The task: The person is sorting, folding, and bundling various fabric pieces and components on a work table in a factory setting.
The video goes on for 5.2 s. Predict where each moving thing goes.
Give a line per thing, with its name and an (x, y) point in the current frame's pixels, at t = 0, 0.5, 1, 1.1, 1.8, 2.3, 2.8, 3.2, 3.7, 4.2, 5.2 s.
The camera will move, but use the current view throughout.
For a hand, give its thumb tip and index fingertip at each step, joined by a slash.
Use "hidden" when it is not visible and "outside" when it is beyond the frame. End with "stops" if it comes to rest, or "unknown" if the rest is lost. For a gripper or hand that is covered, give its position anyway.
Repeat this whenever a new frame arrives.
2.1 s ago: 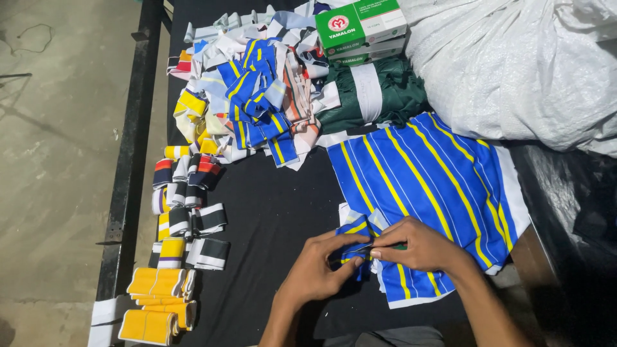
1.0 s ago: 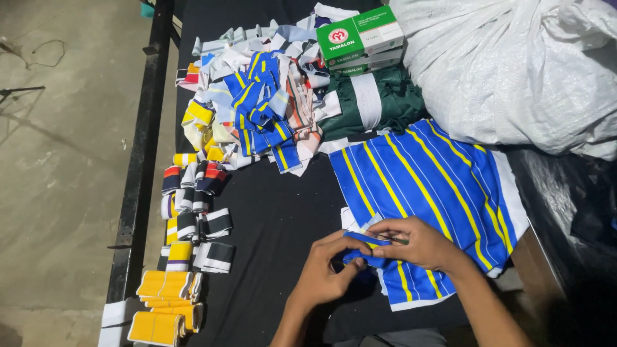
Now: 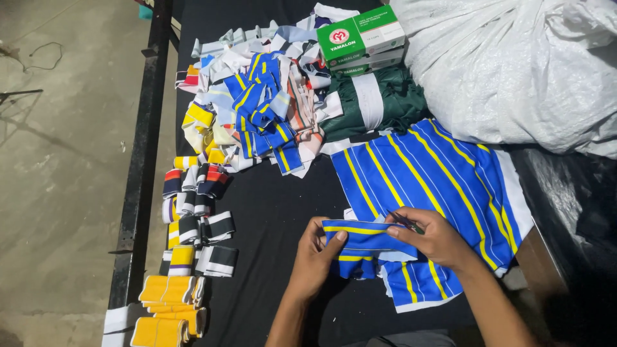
red and green thread snips: (403, 221) (410, 215) (408, 216) (408, 216) (412, 230) (395, 240) stops
blue fabric strip with yellow stripe: (366, 234) (371, 233) (372, 233) (372, 234) (370, 234) (355, 223) stops
blue fabric strip with yellow stripe: (354, 263) (364, 260) (363, 259) (366, 261) (361, 256) (362, 250) (363, 251) (365, 253) (366, 253) (370, 254) (372, 253)
left hand: (344, 232)/(338, 228) (355, 250)/(357, 226) (366, 253)/(355, 251) (367, 256)/(366, 255) (356, 241)/(364, 241) (358, 237)/(361, 225) (362, 242)/(364, 227) (366, 245)/(368, 225) (365, 244)/(366, 223) (369, 247)/(372, 225) (370, 245)/(370, 221)
right hand: (392, 228)/(383, 222) (393, 222)/(388, 217) (393, 224)/(387, 219) (393, 223)/(386, 216) (392, 231)/(380, 223) (381, 246)/(369, 234) (380, 243)/(370, 236) (381, 243)/(370, 236) (379, 242)/(370, 235) (378, 243)/(370, 241) (379, 242)/(369, 234)

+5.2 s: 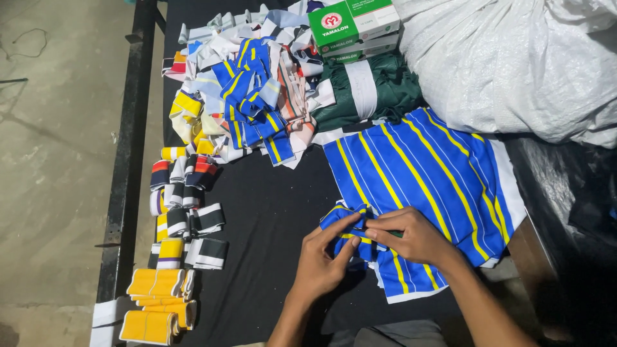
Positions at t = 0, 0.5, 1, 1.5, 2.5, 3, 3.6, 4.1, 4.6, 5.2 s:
red and green thread snips: (388, 232) (388, 232) (389, 233) (388, 233) (383, 215) (370, 227) (373, 227) (376, 228) stops
left hand: (359, 239)/(359, 214) (357, 237)/(357, 212) (360, 240)/(360, 214) (360, 240)/(361, 215) (337, 231)/(340, 224) (338, 229)/(341, 222) (338, 231)/(339, 219) (340, 234)/(342, 220) (345, 237)/(348, 223) (346, 239)/(349, 226)
right hand: (369, 235)/(359, 227) (368, 234)/(360, 228) (368, 237)/(357, 230) (368, 235)/(359, 230) (368, 216)/(355, 216) (362, 233)/(348, 221) (360, 233)/(352, 224) (361, 236)/(352, 226) stops

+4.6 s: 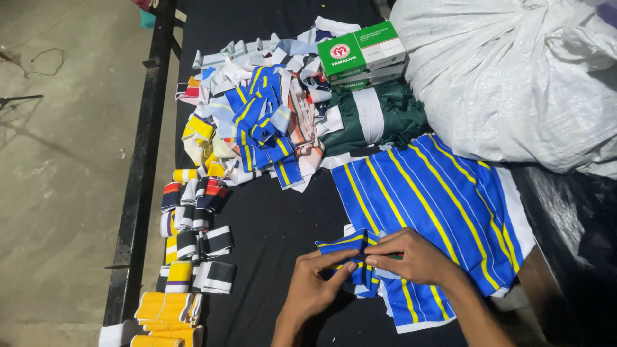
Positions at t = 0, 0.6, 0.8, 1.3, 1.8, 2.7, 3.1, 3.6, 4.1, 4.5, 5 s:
right hand: (367, 262)/(359, 255) (366, 265)/(359, 255) (366, 265)/(359, 256) (366, 265)/(360, 254) (363, 264)/(357, 263) (363, 264)/(367, 270) (364, 263)/(360, 268) (362, 264)/(372, 273) (363, 265)/(364, 271) (364, 265)/(366, 272) (364, 266)/(374, 276)

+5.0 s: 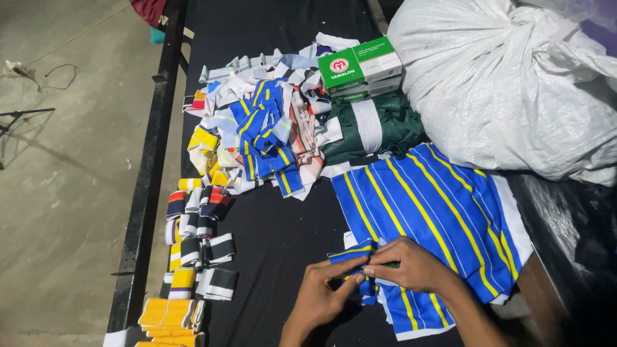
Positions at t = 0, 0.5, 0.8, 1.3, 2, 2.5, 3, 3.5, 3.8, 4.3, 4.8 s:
right hand: (364, 272)/(374, 282) (365, 267)/(374, 278) (366, 267)/(358, 264) (366, 268)/(358, 264) (365, 268)/(357, 265) (365, 268)/(362, 275) (364, 269)/(364, 278) (363, 271)/(377, 282) (364, 269)/(362, 276) stops

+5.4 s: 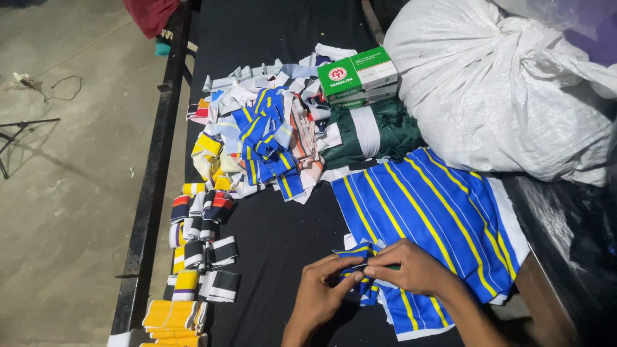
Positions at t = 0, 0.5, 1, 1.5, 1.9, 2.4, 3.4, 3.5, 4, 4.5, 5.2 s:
red and green thread snips: (386, 267) (386, 263) (383, 263) (386, 263) (386, 263) (384, 263) (407, 246) (407, 250) (404, 257) (403, 286) (403, 286)
blue fabric strip with yellow stripe: (360, 253) (360, 252) (359, 251) (358, 250) (359, 249) (359, 249) (360, 261) (351, 259) (357, 263) (323, 276) (347, 246)
blue fabric strip with yellow stripe: (367, 288) (365, 287) (365, 286) (366, 287) (367, 286) (366, 286) (348, 286) (343, 282) (338, 282) (298, 283) (347, 282)
left hand: (363, 273)/(363, 259) (357, 269)/(358, 257) (359, 268)/(359, 252) (361, 271)/(361, 253) (364, 273)/(362, 253) (365, 274)/(363, 251) (319, 260)/(324, 253) (307, 257)/(310, 250) (321, 263)/(328, 257) (254, 245)/(253, 234) (336, 269)/(344, 246)
right hand: (364, 271)/(368, 281) (365, 270)/(359, 263) (365, 267)/(356, 261) (363, 268)/(360, 275) (363, 269)/(373, 281) (362, 268)/(371, 282) (396, 251)/(387, 232) (398, 260)/(389, 238) (391, 285)/(388, 250) (382, 323)/(375, 329) (365, 256)/(358, 230)

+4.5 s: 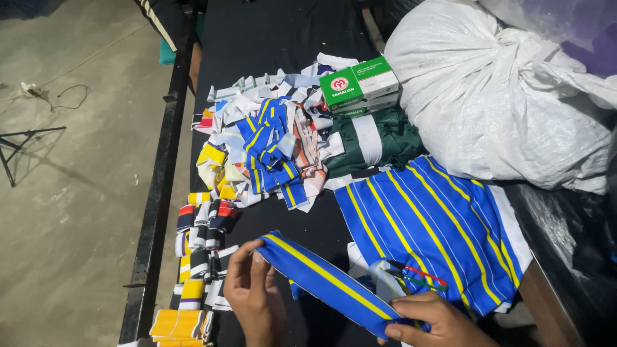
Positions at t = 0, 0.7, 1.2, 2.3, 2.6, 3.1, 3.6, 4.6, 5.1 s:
blue fabric strip with yellow stripe: (328, 283) (352, 255) (362, 242) (303, 176) stops
blue fabric strip with yellow stripe: (304, 291) (352, 290) (347, 286) (347, 283) (335, 275) (365, 285) (366, 270) (349, 278) (375, 291)
left hand: (260, 254)/(259, 243) (341, 277)/(348, 254) (365, 271)/(361, 271) (342, 284)/(342, 277) (332, 261)/(333, 272) (341, 286)/(344, 270) (369, 298)/(354, 262) (326, 247)/(332, 241) (374, 285)/(383, 286)
right hand: (387, 331)/(380, 336) (369, 265)/(362, 239) (375, 224)/(383, 197) (339, 256)/(330, 253) (347, 282)/(341, 287) (390, 286)/(369, 275) (401, 296)/(371, 255) outside/(386, 315) (373, 311)/(367, 278)

